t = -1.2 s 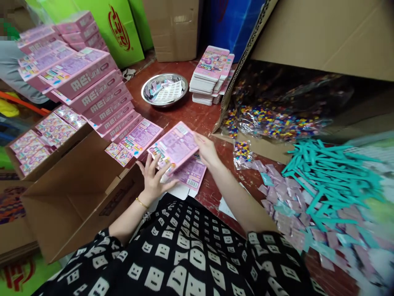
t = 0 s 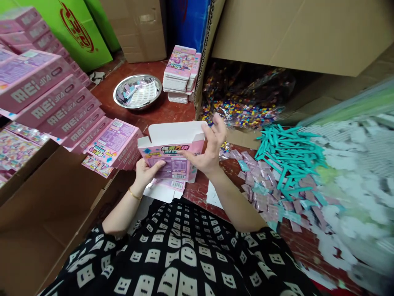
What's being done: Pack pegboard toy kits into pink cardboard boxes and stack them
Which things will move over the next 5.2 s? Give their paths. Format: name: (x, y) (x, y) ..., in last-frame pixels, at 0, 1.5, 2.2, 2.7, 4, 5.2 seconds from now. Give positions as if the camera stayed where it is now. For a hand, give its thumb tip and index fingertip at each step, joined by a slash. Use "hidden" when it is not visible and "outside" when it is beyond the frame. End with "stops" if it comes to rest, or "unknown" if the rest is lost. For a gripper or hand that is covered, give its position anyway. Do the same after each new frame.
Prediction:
pink cardboard toy box: (172, 155) (166, 167) (166, 167) (160, 153) (179, 168) (162, 162)
left hand: (166, 161)/(162, 157) (163, 185)/(158, 167) (164, 176)/(156, 166) (147, 164)/(138, 148) (178, 176)/(163, 163) (229, 147)/(222, 147)
right hand: (178, 150)/(186, 129) (177, 183)/(171, 169) (174, 177)/(163, 166) (187, 172)/(208, 140) (251, 142)/(251, 146) (262, 191)/(259, 193)

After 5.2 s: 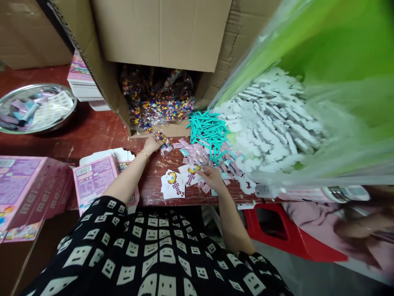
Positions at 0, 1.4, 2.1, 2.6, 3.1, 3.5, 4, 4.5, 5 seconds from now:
clear bag of colorful beads: (163, 141) (155, 176) (163, 175) (154, 183) (156, 182) (153, 189) (157, 182) (150, 185) (124, 185)
white pixel pattern card: (191, 174) (249, 123) (169, 141) (152, 171) (149, 169) (149, 175) (151, 169) (147, 173) (124, 169)
white plastic pegboard: hidden hidden (162, 164) (150, 151) (145, 151) (148, 156) (149, 153) (148, 153) (135, 150)
teal plastic tool: hidden hidden hidden hidden hidden hidden (180, 130) (144, 169) (122, 161)
left hand: (167, 142)/(162, 144) (158, 169)/(157, 168) (164, 170)/(160, 163) (153, 168)/(151, 164) (150, 165)/(150, 162) (150, 171)/(150, 168) (152, 170)/(151, 165) (148, 167)/(149, 165) (115, 169)/(110, 162)
right hand: (196, 169)/(197, 171) (253, 119)/(253, 115) (168, 144)/(170, 141) (170, 152)/(172, 142) unknown

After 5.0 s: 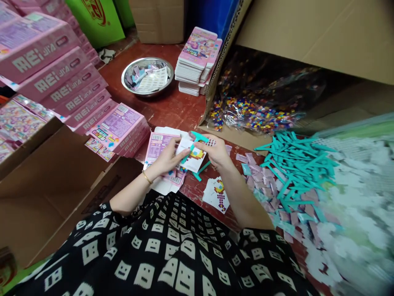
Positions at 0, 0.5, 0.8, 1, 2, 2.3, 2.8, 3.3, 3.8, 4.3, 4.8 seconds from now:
pink cardboard toy box: (159, 151) (170, 152) (176, 155) (188, 160) (178, 146) (177, 148) (170, 153) (164, 156) (161, 154) (165, 155) (137, 122)
clear bag of colorful beads: (184, 167) (195, 154) hidden hidden hidden hidden hidden hidden hidden hidden hidden
white pixel pattern card: (191, 154) (212, 140) (213, 137) (216, 138) hidden hidden hidden hidden hidden hidden hidden
white plastic pegboard: (211, 142) (233, 134) (257, 126) (268, 132) hidden hidden hidden hidden hidden hidden hidden
teal plastic tool: (193, 146) (221, 131) (229, 123) (237, 128) hidden hidden hidden hidden hidden hidden hidden
left hand: (186, 150)/(182, 141) (172, 157)/(161, 145) (178, 173)/(167, 154) (180, 179)/(170, 157) (176, 163)/(157, 136) (173, 157)/(160, 142) (165, 160)/(166, 147) (162, 165)/(170, 154) (162, 160)/(171, 155) (165, 165)/(166, 157) (122, 127)/(120, 121)
right hand: (195, 145)/(200, 138) (218, 128)/(217, 125) (232, 122)/(238, 109) (237, 130)/(248, 113) (185, 159)/(191, 139) (186, 159)/(187, 145) (182, 161)/(175, 148) (176, 166)/(166, 152) (180, 163)/(168, 153) (178, 168)/(168, 157) (188, 141)/(186, 130)

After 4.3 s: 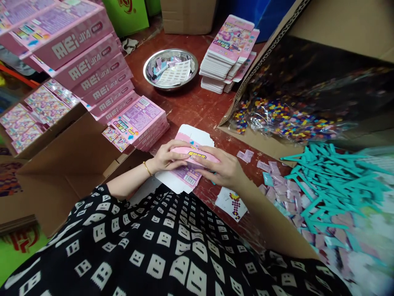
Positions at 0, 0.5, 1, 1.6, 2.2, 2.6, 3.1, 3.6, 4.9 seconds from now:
pink cardboard toy box: (195, 156) (165, 116) (133, 113) stops
pink cardboard toy box: (184, 174) (184, 174) (185, 161) (208, 151) (203, 149) (204, 157) (197, 152) (215, 147) (204, 164)
left hand: (185, 165)/(189, 157) (145, 121)/(143, 114) (156, 131)/(152, 113) (189, 152)/(186, 151) (192, 155)/(182, 140) (188, 167)/(187, 149) (190, 160)/(183, 147) unknown
right hand: (198, 169)/(191, 158) (211, 142)/(210, 130) (189, 156)/(196, 142) (211, 140)/(235, 118) (206, 154)/(207, 147) (201, 169)/(202, 153) (202, 161)/(194, 151) (239, 167)/(233, 155) (245, 151)/(242, 146)

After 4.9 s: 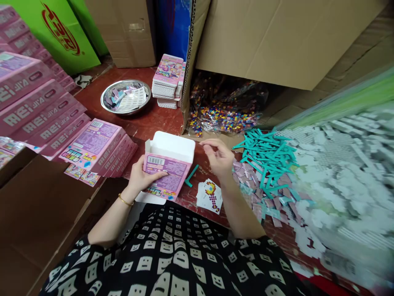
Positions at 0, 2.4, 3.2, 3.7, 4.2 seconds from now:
clear bag of colorful beads: hidden (214, 123) (205, 162) (198, 196) (199, 189)
white pixel pattern card: hidden (321, 138) (225, 162) (208, 184) (200, 173)
left hand: (166, 172)/(155, 162) (208, 125)/(207, 122) (214, 149)/(215, 153) (207, 194)/(206, 189) (206, 179)/(203, 170)
right hand: (196, 151)/(193, 148) (331, 130)/(332, 139) (232, 160)/(232, 160) (218, 174)/(217, 167) (253, 161)/(254, 151)

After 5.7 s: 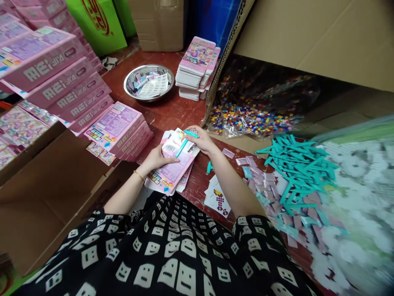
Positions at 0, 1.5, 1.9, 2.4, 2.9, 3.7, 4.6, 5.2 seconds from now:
pink cardboard toy box: (172, 164) (161, 143) (176, 151) (167, 154) (167, 154) (171, 152) (101, 118) (102, 118)
pink cardboard toy box: (183, 178) (183, 178) (183, 178) (183, 178) (183, 178) (183, 178) (172, 163) (193, 156)
left hand: (179, 161)/(171, 147) (161, 156)/(158, 145) (173, 159)/(164, 150) (163, 164)/(163, 154) (161, 161)/(164, 154) (172, 163)/(158, 144) (135, 142)/(127, 125) (182, 158)/(182, 164)
right hand: (184, 137)/(186, 131) (195, 156)/(209, 127) (187, 159)/(183, 150) (183, 165)/(177, 152) (185, 159)/(174, 151) (185, 157)/(177, 151) (177, 159)/(182, 144) (202, 139)/(206, 133)

